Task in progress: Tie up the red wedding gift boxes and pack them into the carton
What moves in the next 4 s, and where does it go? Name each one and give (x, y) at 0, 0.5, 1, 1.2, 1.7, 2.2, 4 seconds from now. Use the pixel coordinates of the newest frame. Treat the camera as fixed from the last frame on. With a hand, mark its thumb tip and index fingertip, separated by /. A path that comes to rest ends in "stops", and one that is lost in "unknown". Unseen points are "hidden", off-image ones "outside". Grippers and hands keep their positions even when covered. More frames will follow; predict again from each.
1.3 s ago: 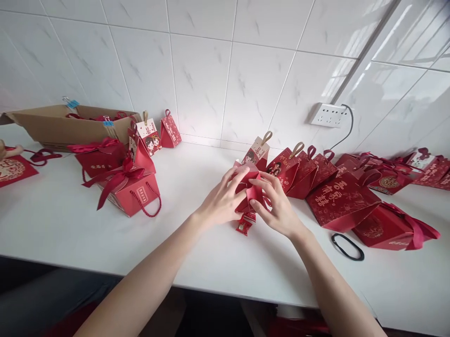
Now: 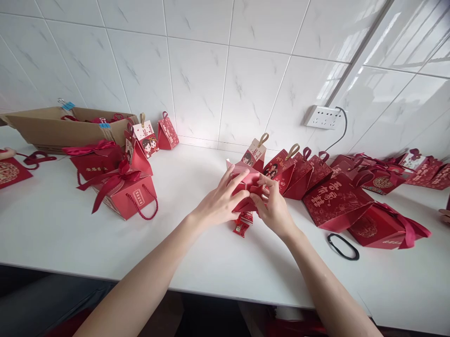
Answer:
red gift box with gold characters: (246, 188) (245, 188) (246, 189) (245, 188) (246, 189) (241, 182) (241, 176)
left hand: (241, 209)/(245, 197) (240, 210)/(247, 202) (243, 210)/(249, 198) (240, 208)/(248, 196) (246, 211)/(253, 186) (239, 188)/(228, 162) (234, 186)/(227, 170)
right hand: (252, 194)/(256, 187) (254, 193)/(258, 185) (253, 194)/(250, 188) (260, 192)/(248, 188) (257, 190)/(264, 175) (251, 196)/(253, 171) (252, 192)/(253, 173)

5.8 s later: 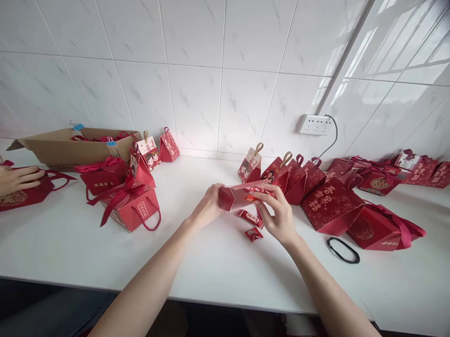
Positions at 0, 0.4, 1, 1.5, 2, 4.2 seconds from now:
red gift box with gold characters: (241, 196) (242, 198) (236, 186) (228, 183) (237, 187) (243, 197)
long red and white wrapped candy: (251, 218) (251, 218) (251, 218) (255, 208) hidden hidden
right hand: (259, 201)/(248, 196) (256, 202)/(247, 197) (260, 200)/(258, 208) (251, 212)/(245, 200) (255, 201)/(257, 196) (299, 184)/(284, 174)

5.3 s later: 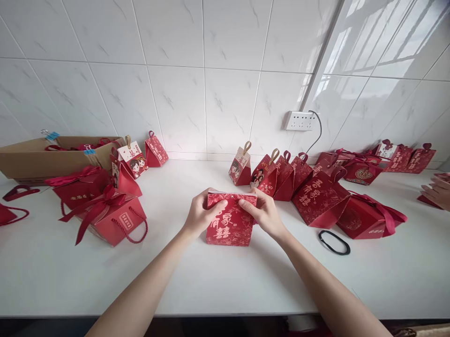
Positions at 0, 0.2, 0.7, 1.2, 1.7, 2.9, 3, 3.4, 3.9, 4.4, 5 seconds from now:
dark red ribbon handle: hidden hidden hidden hidden hidden (254, 215) (254, 215) (252, 207) (252, 211) (231, 214) (233, 215)
left hand: (227, 200)/(220, 203) (225, 198)/(218, 206) (229, 202)/(225, 205) (227, 203)/(224, 208) (231, 207)/(228, 205) (224, 197)/(218, 202) (224, 197)/(218, 203) (224, 196)/(218, 202) (225, 200)/(220, 193) (229, 213)/(229, 214) (231, 210)/(230, 214)
right hand: (239, 200)/(249, 207) (240, 199)/(241, 202) (241, 196)/(240, 201) (242, 200)/(239, 200) (239, 201)/(236, 202) (263, 218)/(255, 220) (261, 219)/(254, 221) (255, 209)/(252, 215) (256, 209)/(255, 214) (234, 209)/(233, 215) (237, 210)/(236, 212)

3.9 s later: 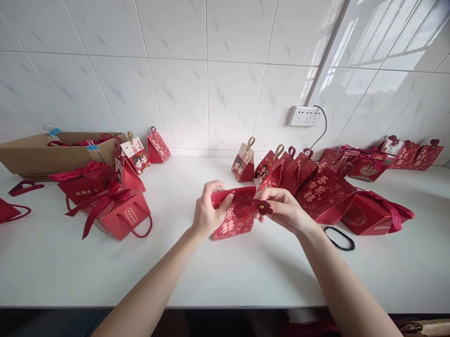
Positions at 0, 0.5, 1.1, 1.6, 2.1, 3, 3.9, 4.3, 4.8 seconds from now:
dark red ribbon handle: (259, 206) (237, 209) (239, 210) (239, 211) (243, 212) (244, 196) stops
left hand: (230, 195)/(225, 188) (234, 208)/(234, 209) (236, 205)/(235, 209) (236, 202)/(233, 210) (232, 202)/(239, 204) (232, 199)/(232, 196) (233, 197)/(231, 203) (236, 197)/(231, 199) (241, 197)/(236, 199)
right hand: (262, 204)/(261, 209) (239, 204)/(238, 210) (242, 206)/(241, 208) (237, 210)/(238, 207) (245, 206)/(239, 208) (248, 198)/(239, 199) (245, 197)/(245, 198) (243, 196)/(251, 194) (243, 196)/(250, 203)

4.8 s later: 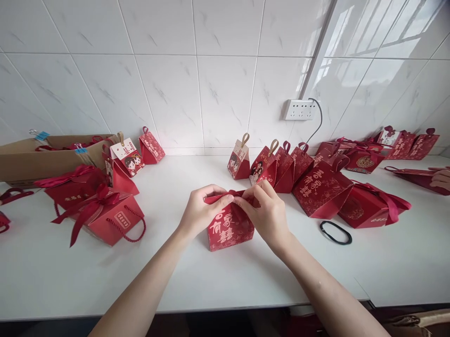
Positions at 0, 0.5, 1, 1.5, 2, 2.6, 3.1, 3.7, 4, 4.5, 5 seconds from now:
red gift box with gold characters: (230, 222) (216, 209) (225, 202) (223, 206) (231, 205) (226, 206) (226, 206) (226, 205) (227, 206) stops
dark red ribbon handle: (237, 197) (223, 199) (249, 191) (247, 185) (256, 191) (251, 213) (252, 214) (254, 216) (253, 216) (251, 214) (247, 206)
left hand: (234, 196)/(230, 199) (214, 188)/(212, 189) (225, 200)/(222, 202) (216, 190)/(213, 192) (238, 216)/(239, 219) (239, 223)/(243, 221) (239, 221)/(240, 217) (240, 219)/(239, 217) (241, 220)/(237, 215) (239, 218)/(240, 214) (239, 214)/(238, 215)
right hand: (237, 195)/(244, 202) (227, 218)/(233, 219) (257, 183)/(254, 186) (258, 183)/(256, 185) (263, 186)/(253, 177) (243, 211)/(237, 208) (242, 209)/(238, 212) (246, 211)/(243, 217) (247, 211)/(242, 218) (245, 208)/(243, 206) (242, 215)/(243, 215)

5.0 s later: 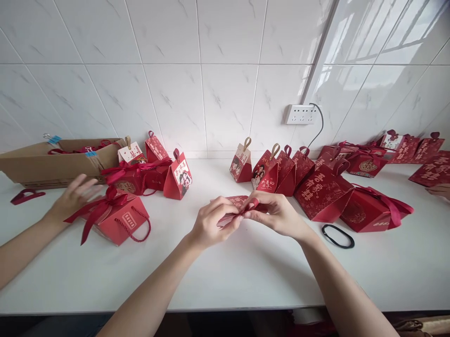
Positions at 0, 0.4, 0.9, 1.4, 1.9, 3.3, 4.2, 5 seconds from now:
red gift box with gold characters: (232, 208) (229, 205) (227, 202) (226, 201) (229, 198) (234, 213) (229, 244) (234, 218)
dark red ribbon handle: (249, 208) (245, 216) (241, 223) (242, 225) (240, 228) (238, 194) (256, 195) (238, 185)
left hand: (241, 215)/(240, 216) (239, 217)/(242, 216) (232, 214)/(238, 218) (234, 215)/(238, 219) (234, 217)/(239, 209) (233, 201)/(231, 204) (223, 199)/(238, 200) (232, 198)/(226, 194)
right hand: (244, 216)/(245, 217) (243, 219)/(239, 218) (245, 213)/(234, 207) (245, 212)/(242, 216) (247, 211)/(241, 219) (243, 199)/(242, 201) (250, 204)/(247, 209) (244, 193)/(242, 193)

